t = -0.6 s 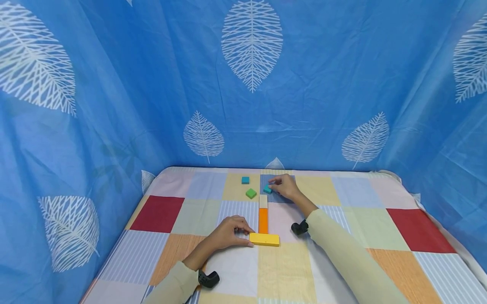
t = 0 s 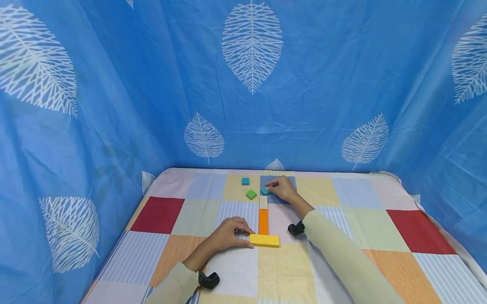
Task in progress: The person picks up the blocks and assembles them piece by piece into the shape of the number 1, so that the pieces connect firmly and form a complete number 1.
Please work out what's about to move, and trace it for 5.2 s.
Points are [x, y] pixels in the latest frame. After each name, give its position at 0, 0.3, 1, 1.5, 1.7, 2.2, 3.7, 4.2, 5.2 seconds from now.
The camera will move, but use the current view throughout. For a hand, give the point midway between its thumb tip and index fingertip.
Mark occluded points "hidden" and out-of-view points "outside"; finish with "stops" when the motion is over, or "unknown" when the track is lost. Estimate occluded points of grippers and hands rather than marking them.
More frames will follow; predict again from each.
left hand: [256, 242] [256, 242] [256, 242] [257, 243] [257, 243] [257, 243] [255, 208] [254, 200] [252, 195]

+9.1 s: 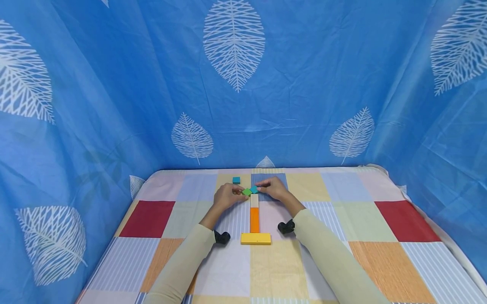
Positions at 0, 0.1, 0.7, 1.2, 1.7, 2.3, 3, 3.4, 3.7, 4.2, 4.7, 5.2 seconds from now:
left hand: [248, 194] [248, 194] [248, 194] [241, 189] [237, 183] [237, 181] [236, 181] [237, 182] [236, 182] [236, 183] [236, 186] [235, 187]

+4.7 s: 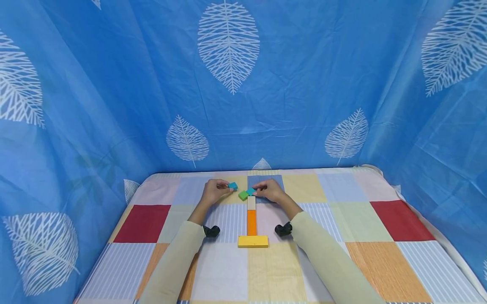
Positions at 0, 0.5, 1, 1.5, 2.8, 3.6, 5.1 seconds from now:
blue square block: [233, 187] [232, 188] [230, 190] [231, 194] [237, 200] stops
left hand: [232, 188] [231, 190] [229, 192] [230, 196] [236, 202] stops

